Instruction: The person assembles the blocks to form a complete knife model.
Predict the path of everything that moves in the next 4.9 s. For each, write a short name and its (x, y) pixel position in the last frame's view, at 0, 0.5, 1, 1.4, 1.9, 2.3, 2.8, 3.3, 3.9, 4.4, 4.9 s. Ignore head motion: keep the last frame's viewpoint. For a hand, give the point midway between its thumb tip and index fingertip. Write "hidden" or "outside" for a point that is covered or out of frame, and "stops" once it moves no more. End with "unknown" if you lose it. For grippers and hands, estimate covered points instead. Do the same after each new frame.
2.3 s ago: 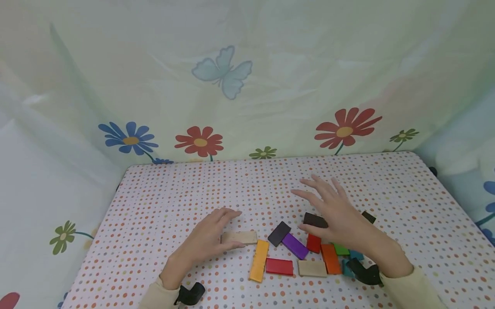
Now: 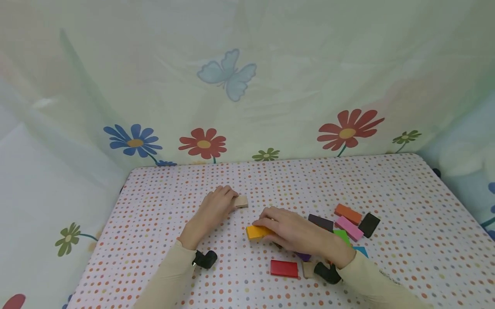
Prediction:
long yellow block: (261, 231) (271, 209) (264, 193) (262, 195) stops
dark brown block: (283, 233) (283, 233) (283, 233) (283, 233) (283, 233) (283, 233) (283, 233) (283, 233) (280, 238) (276, 240) (288, 213)
right hand: (269, 234) (280, 211) (273, 195) (270, 196) (270, 199) (269, 199) (269, 199) (277, 230) (287, 243) (283, 242) (295, 216)

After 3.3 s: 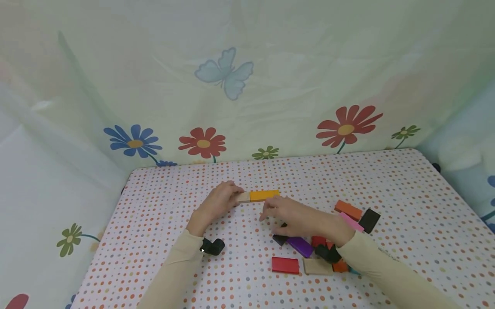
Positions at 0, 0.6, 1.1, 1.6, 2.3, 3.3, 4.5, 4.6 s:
dark brown block: (282, 236) (281, 236) (277, 237) (289, 210) (292, 193) stops
right hand: (277, 228) (287, 240) (283, 239) (295, 213) (298, 195) (296, 195) (323, 220) (322, 219)

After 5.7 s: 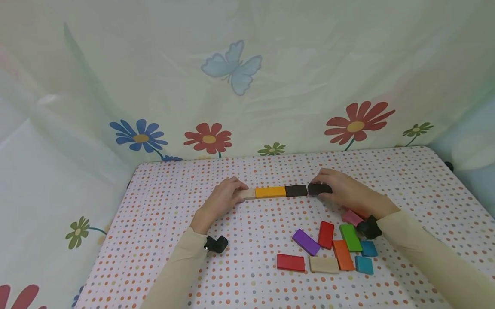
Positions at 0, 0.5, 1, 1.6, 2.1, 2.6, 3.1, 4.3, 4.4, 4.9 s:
orange block: hidden (356, 208) (356, 208) (356, 208) (355, 207) (355, 206) (351, 195) (339, 188) stops
right hand: (326, 193) (322, 191) (321, 191) (338, 187) (362, 208) (362, 209) (356, 197) (343, 191) (343, 191) (336, 199)

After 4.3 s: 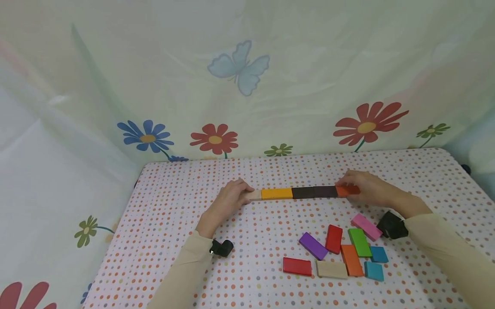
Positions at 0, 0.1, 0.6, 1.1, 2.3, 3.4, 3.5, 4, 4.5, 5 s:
red block: (333, 239) (333, 239) (333, 239) (334, 239) (326, 229) (308, 201) stops
right hand: (352, 193) (352, 194) (345, 202) (345, 239) (328, 234) (313, 204) (313, 204) (314, 205) (314, 204) (311, 212)

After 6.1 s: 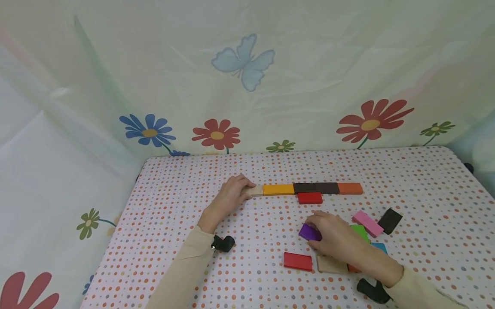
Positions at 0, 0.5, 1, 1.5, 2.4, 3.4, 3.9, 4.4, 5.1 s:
purple block: (311, 233) (291, 200) stops
red block: (298, 261) (298, 261) (298, 261) (298, 261) (298, 261) (297, 260) (296, 260) (299, 242) (315, 205)
right hand: (316, 235) (298, 202) (293, 200) (295, 199) (296, 200) (299, 264) (298, 265) (302, 245) (319, 207)

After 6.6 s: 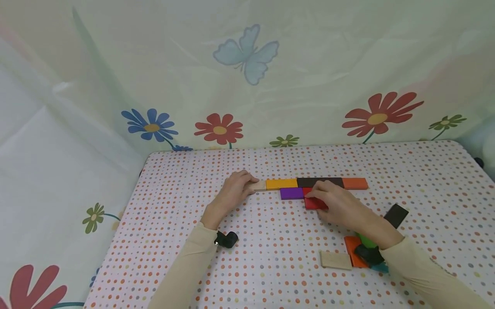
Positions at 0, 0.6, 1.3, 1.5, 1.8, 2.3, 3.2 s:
short natural wood block: (336, 260) (336, 260) (333, 261) (326, 256) (321, 250) (299, 221) (290, 203)
right hand: (323, 206) (322, 208) (334, 267) (327, 259) (326, 256) (306, 225) (298, 205)

